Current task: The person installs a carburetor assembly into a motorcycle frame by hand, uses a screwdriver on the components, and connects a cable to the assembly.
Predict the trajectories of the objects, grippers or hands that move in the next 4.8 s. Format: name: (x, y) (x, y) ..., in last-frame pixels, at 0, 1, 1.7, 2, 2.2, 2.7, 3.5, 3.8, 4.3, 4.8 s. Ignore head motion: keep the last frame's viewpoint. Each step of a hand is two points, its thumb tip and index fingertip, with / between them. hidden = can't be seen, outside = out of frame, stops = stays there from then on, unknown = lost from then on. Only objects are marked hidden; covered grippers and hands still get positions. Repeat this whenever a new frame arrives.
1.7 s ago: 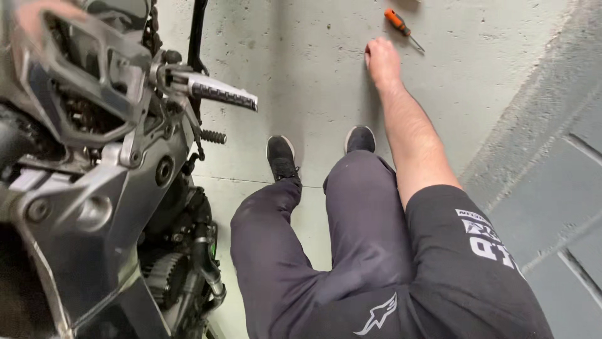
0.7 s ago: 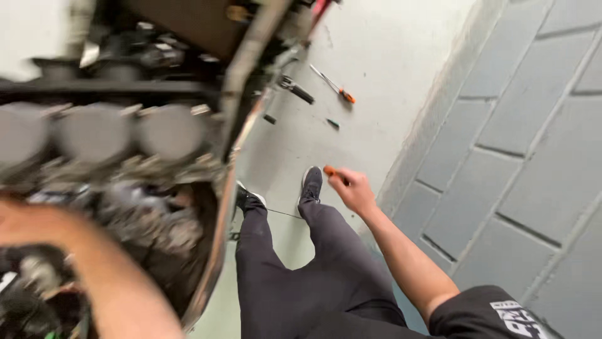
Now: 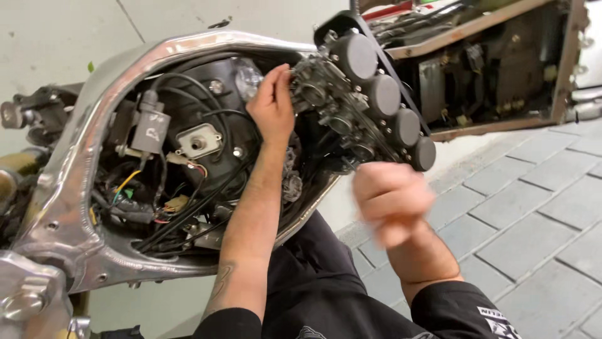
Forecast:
short orange-handled screwdriver: hidden (270, 103) (275, 92) (274, 89) (271, 85) (269, 87) (284, 108) (273, 96) (283, 103) (274, 88)
right hand: (381, 240)/(365, 222) (215, 177)/(237, 156) (220, 150)/(238, 138) (216, 147)/(232, 131) (209, 141)/(227, 125) (203, 139)/(224, 131) (238, 164)/(253, 159) (205, 150)/(230, 134) (233, 164)/(254, 156) (209, 139)/(221, 126)

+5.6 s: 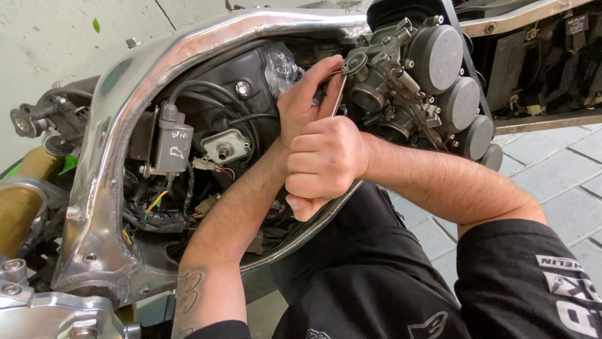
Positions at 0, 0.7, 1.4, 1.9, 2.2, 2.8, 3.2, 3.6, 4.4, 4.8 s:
left hand: (340, 81)/(337, 60) (337, 80)/(337, 67) (337, 82)/(334, 66) (338, 82)/(336, 66) (338, 80)/(338, 69) (338, 84)/(337, 75) (339, 84)/(341, 68) stops
right hand: (287, 197)/(307, 181) (281, 194)/(299, 178) (283, 205)/(293, 182) (288, 203)/(296, 179) (261, 188)/(273, 171) (280, 189)/(305, 182) (254, 190)/(262, 172) (255, 192)/(268, 174) (272, 188)/(298, 177) (283, 198)/(308, 183)

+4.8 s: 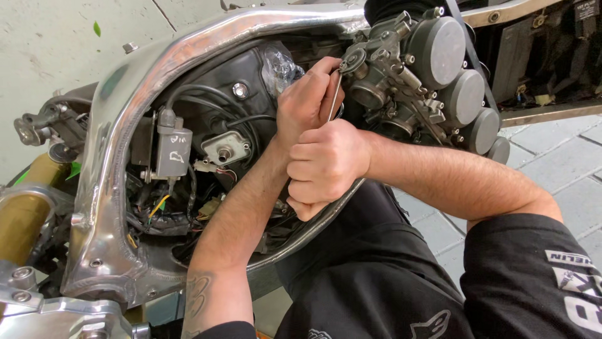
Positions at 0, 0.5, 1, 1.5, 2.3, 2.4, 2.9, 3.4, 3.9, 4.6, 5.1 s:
right hand: (285, 199)/(310, 183) (290, 203)/(321, 181) (292, 213)/(313, 184) (296, 224)/(294, 178) (305, 215)/(304, 184) (305, 218)/(303, 186) (287, 209)/(293, 177) (290, 202)/(315, 185) (303, 208)/(324, 187) (298, 208)/(302, 180) (306, 207)/(326, 188)

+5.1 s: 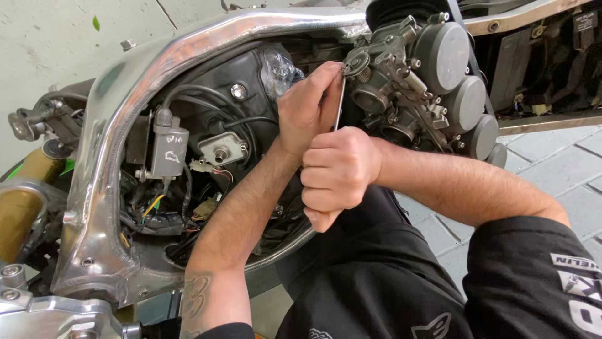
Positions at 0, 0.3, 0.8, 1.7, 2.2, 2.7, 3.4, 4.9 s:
short orange-handled screwdriver: (335, 130) (341, 133) (339, 140) (504, 187) outside outside (351, 16) (447, 221)
four-barrel carburetor assembly: (426, 89) (426, 89) (426, 89) (426, 89) (404, 120) (405, 121) (393, 129) (414, 107)
left hand: (338, 79)/(337, 66) (338, 80)/(336, 67) (335, 77)/(339, 66) (332, 79)/(331, 81) (323, 75)/(321, 94) (323, 73)/(325, 89) (325, 94)/(325, 119) (402, 142)/(355, 122)
right hand: (303, 211)/(324, 192) (311, 217)/(326, 197) (313, 228)/(324, 206) (484, 129)/(484, 114) outside outside (325, 20)/(341, 21) (430, 237)/(406, 228)

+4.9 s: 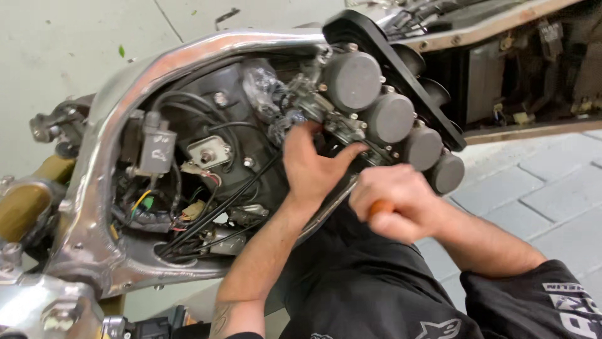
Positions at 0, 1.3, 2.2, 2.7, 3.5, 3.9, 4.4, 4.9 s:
short orange-handled screwdriver: (380, 207) (349, 163) (370, 155) (370, 155) hidden hidden hidden hidden
small teal screwdriver: hidden (362, 153) (370, 179) (346, 222) (350, 164) (354, 162) (277, 126) (275, 123)
four-barrel carburetor assembly: (383, 113) hidden hidden (346, 117) (363, 123) (363, 125) stops
right hand: (372, 226)/(359, 223) (346, 168)/(347, 166) (368, 183)/(365, 187) (344, 223)/(341, 218) (351, 172)/(345, 170) (356, 174)/(351, 172) (278, 141)/(272, 153) (277, 137)/(265, 140)

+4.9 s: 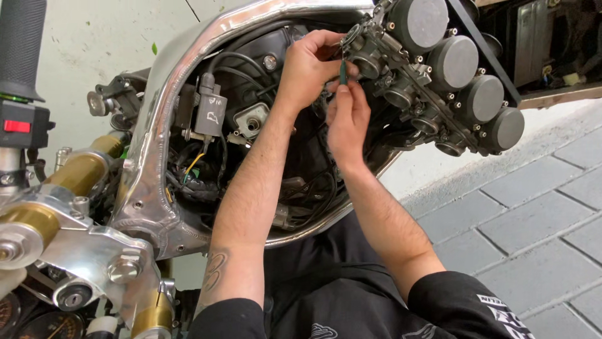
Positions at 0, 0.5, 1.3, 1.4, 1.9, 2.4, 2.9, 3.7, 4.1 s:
left hand: (352, 67)/(349, 42) (349, 68)/(346, 41) (347, 68)/(351, 34) stops
right hand: (344, 88)/(331, 92) (354, 81)/(336, 86) (354, 77)/(339, 90) (354, 78)/(339, 89) (354, 77)/(342, 94) (358, 75)/(344, 94) stops

